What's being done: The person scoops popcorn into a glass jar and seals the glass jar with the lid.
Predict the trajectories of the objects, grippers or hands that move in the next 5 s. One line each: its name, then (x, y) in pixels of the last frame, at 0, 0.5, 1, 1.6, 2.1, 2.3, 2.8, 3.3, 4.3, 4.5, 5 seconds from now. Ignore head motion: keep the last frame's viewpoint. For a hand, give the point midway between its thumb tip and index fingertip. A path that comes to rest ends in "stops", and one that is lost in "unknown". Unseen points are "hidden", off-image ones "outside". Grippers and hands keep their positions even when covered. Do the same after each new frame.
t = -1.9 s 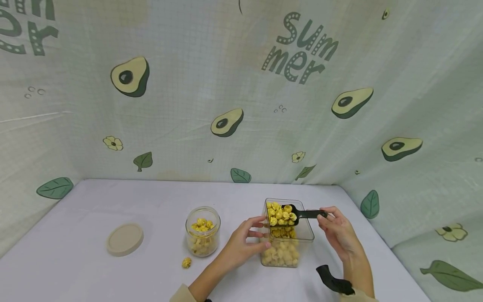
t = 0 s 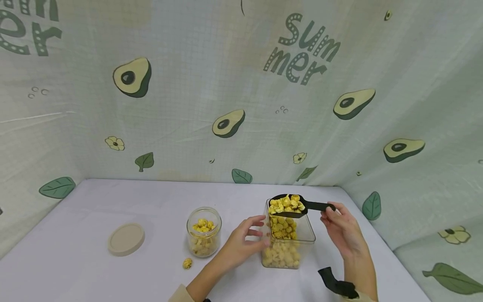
black plastic scoop: (300, 206) (295, 200) (284, 197) (268, 198) (256, 202) (251, 203) (247, 204) (243, 207) (240, 210) stops
left hand: (270, 232) (251, 214) (229, 205) (201, 204) (193, 219) (193, 223) stops
right hand: (332, 210) (328, 205) (318, 203) (302, 202) (288, 205) (284, 207) (278, 208) (273, 210) (266, 211) stops

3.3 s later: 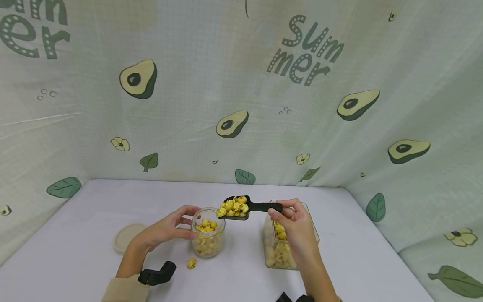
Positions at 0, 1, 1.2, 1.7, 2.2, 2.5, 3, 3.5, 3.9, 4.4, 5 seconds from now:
black plastic scoop: (247, 207) (243, 210) (242, 210) (243, 210) (257, 205) (277, 199) (304, 197) (310, 202) (310, 207) (306, 212) (299, 223)
left hand: (198, 225) (198, 225) (198, 226) (197, 225) (198, 226) (198, 225) (197, 217) (204, 203) (230, 205) (265, 224) (273, 235)
right hand: (276, 210) (269, 212) (268, 212) (269, 211) (287, 205) (310, 198) (339, 194) (339, 194) (327, 195) (314, 200) (300, 210)

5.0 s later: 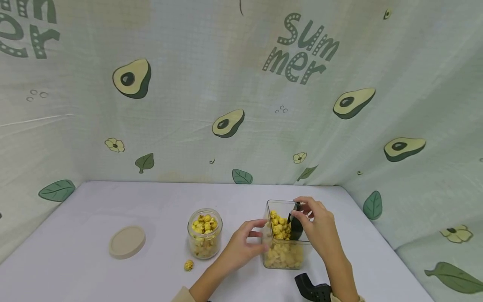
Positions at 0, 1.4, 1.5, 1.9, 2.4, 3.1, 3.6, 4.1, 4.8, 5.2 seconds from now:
black plastic scoop: (297, 223) (291, 217) (291, 218) (291, 218) (288, 220) (290, 217) (292, 213) (289, 212) (294, 210) (298, 210)
right hand: (298, 210) (310, 207) (310, 209) (313, 207) (308, 209) (313, 205) (319, 205) (315, 206) (321, 206) (324, 207)

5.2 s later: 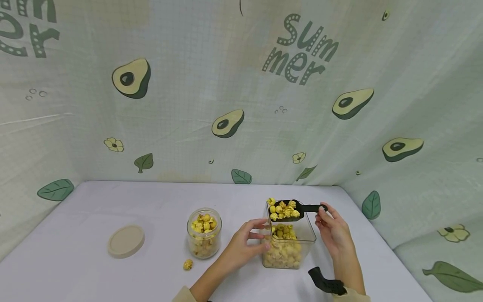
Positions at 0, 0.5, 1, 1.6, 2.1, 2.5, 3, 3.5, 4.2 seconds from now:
black plastic scoop: (297, 210) (301, 209) (302, 207) (293, 199) (273, 197) (256, 202) (242, 208) (240, 211) (238, 214)
left hand: (271, 235) (270, 235) (270, 235) (253, 215) (208, 201) (197, 216) (197, 227) stops
right hand: (323, 206) (329, 207) (330, 204) (324, 199) (303, 198) (287, 203) (272, 208) (268, 209) (264, 211)

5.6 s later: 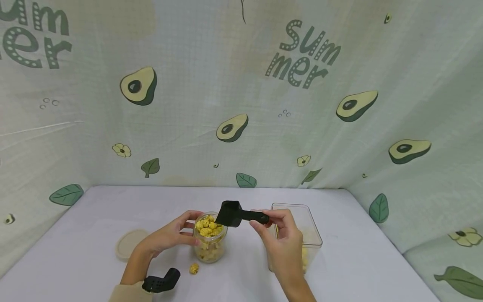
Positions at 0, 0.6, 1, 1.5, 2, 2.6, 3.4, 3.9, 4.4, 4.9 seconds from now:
black plastic scoop: (238, 215) (228, 220) (217, 220) (230, 217) (229, 214) (271, 205) (309, 217) (304, 225) (302, 228) (302, 229)
right hand: (255, 221) (245, 226) (238, 229) (246, 226) (249, 224) (302, 204) (325, 198) (315, 208) (320, 212) (323, 217)

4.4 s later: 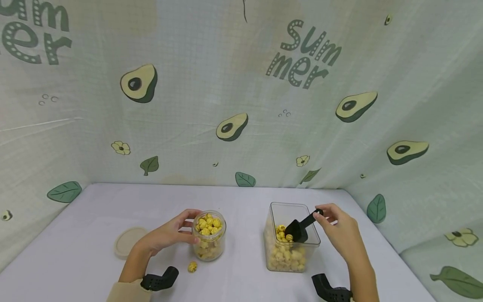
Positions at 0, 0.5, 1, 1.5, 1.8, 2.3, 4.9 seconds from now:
left hand: (200, 229) (200, 229) (201, 229) (201, 228) (200, 230) (200, 229) (129, 243)
right hand: (319, 211) (322, 217) (322, 212) (292, 203) (247, 218) (222, 232) (219, 230)

